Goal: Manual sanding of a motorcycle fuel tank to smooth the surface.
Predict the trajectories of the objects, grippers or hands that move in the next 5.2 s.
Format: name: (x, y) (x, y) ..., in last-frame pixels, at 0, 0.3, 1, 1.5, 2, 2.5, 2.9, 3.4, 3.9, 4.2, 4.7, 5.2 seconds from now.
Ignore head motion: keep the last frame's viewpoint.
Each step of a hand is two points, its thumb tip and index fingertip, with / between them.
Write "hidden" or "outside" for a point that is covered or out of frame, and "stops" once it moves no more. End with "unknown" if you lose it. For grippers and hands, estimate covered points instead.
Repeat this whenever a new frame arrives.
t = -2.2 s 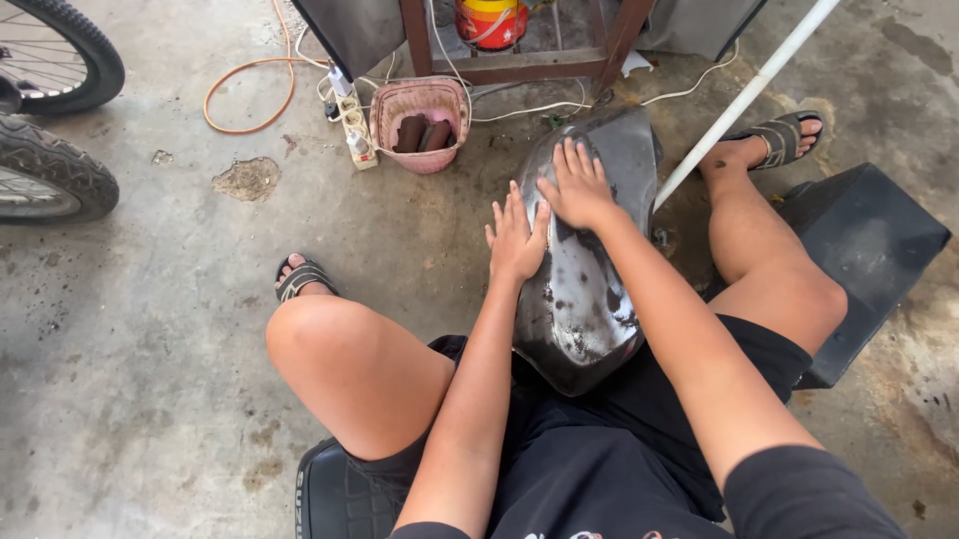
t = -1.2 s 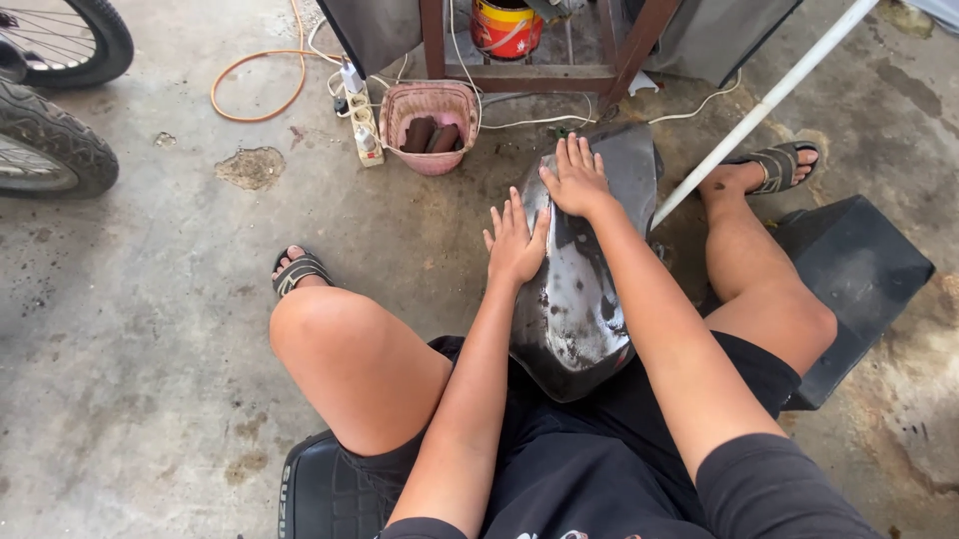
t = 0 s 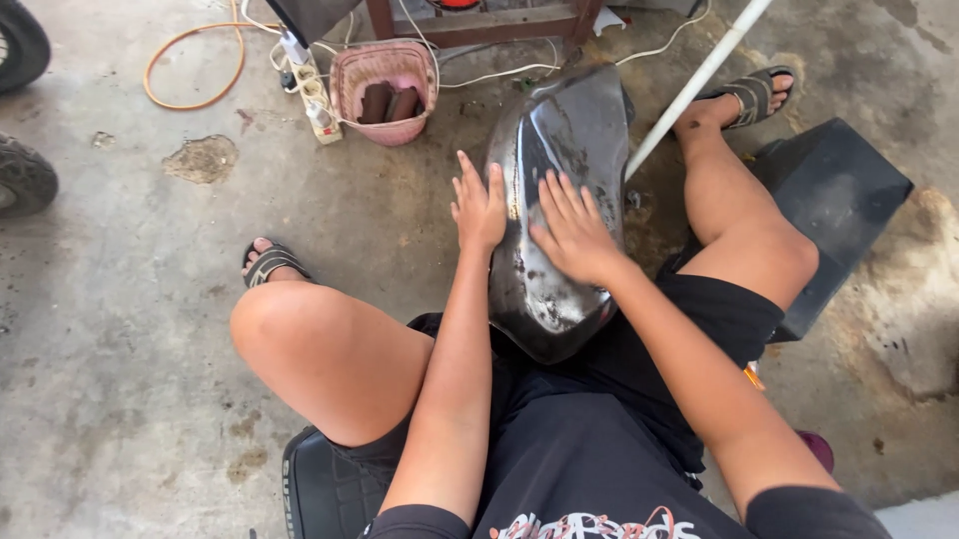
left hand: (496, 165)/(460, 152) (498, 167)/(462, 156) (494, 166)/(462, 155) (494, 168)/(461, 158) (513, 173)/(477, 157) (513, 172)/(473, 157) (505, 172)/(466, 158) (511, 175)/(469, 161) stops
right hand: (533, 227)/(539, 184) (538, 249)/(544, 203) (532, 273)/(540, 227) (518, 199)/(532, 158) (510, 167)/(527, 130) (528, 239)/(541, 195) (498, 161)/(517, 123) (517, 221)/(526, 176) (520, 228)/(530, 185) (526, 255)/(536, 210) (510, 210)/(517, 162) (511, 191)/(516, 148)

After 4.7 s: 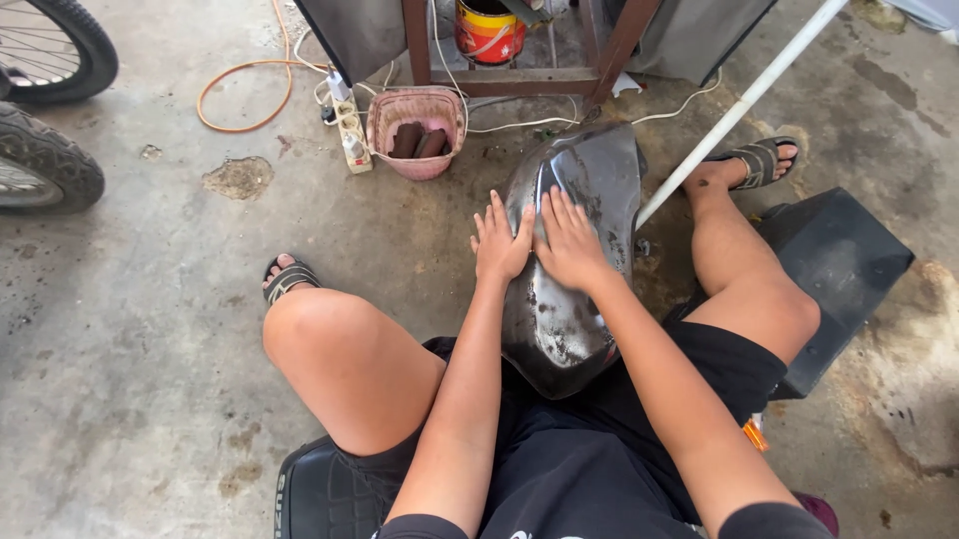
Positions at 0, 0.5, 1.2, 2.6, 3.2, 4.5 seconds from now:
left hand: (534, 209)/(494, 194) (539, 210)/(500, 194) (533, 205)/(503, 192) (505, 202)/(484, 193) stops
right hand: (534, 241)/(543, 197) (536, 224)/(542, 185) (540, 257)/(550, 219) (528, 276)/(538, 240) (522, 172)/(543, 143) (543, 296)/(550, 254)

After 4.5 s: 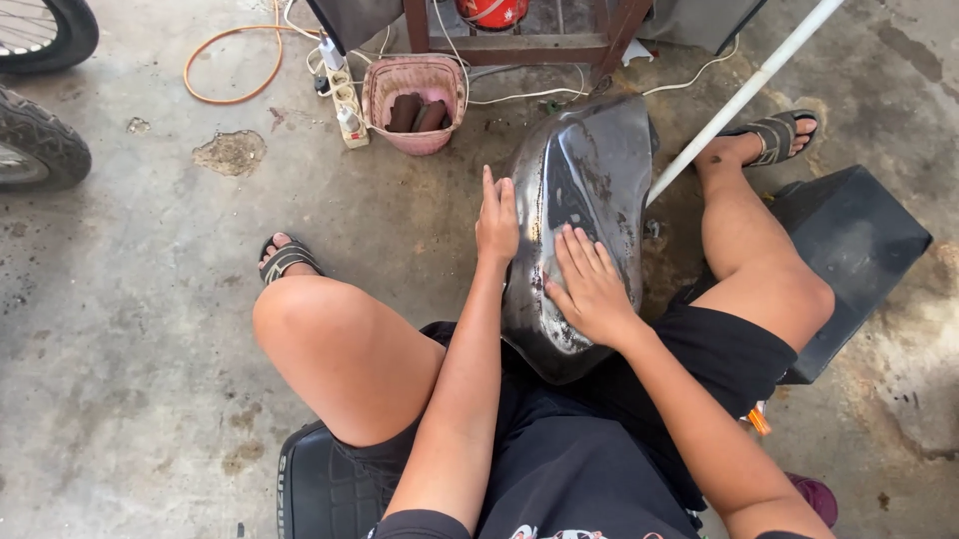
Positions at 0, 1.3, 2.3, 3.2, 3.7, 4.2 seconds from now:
right hand: (548, 285)/(556, 240) (521, 168)/(536, 131) (525, 148)/(544, 118) (525, 142)/(544, 116) (558, 280)/(566, 235) (523, 155)/(542, 127)

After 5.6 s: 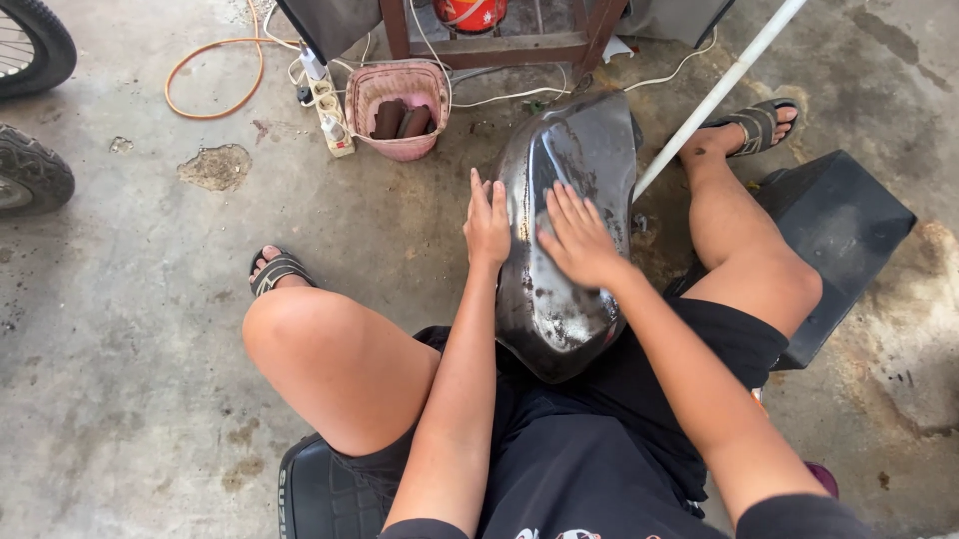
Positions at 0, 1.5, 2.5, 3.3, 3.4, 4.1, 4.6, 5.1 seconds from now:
grey sandpaper piece: hidden hidden hidden (541, 231) (556, 261) (551, 198) (545, 204) (580, 275)
right hand: (537, 234)/(545, 195) (544, 237)/(552, 196) (556, 261)/(560, 219) (525, 238)/(541, 198) (536, 271)/(558, 232) (531, 205)/(552, 173) (525, 214)/(542, 177) (554, 284)/(574, 247)

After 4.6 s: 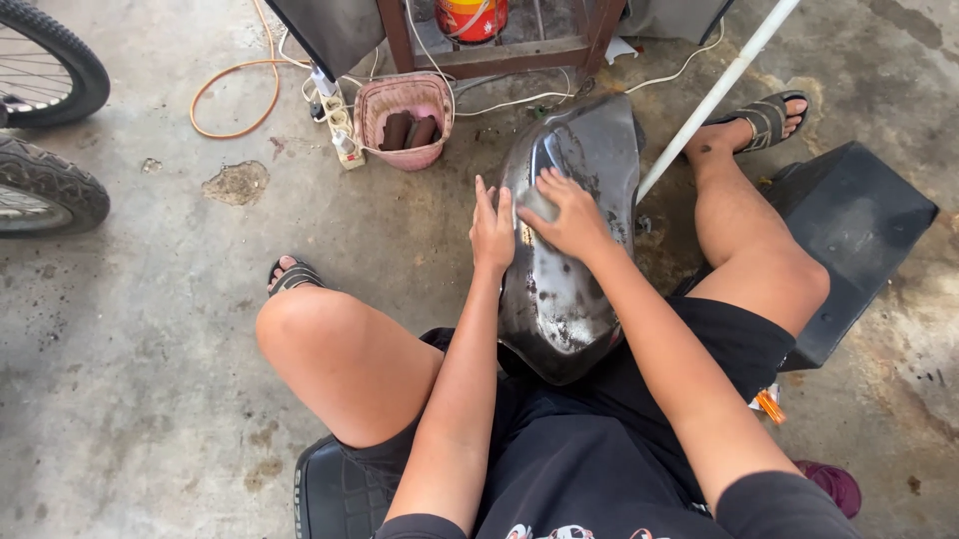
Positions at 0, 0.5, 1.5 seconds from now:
grey sandpaper piece: (538, 204) (572, 272) (547, 189)
right hand: (518, 214)/(535, 178) (546, 282)/(567, 245) (529, 199)/(543, 167)

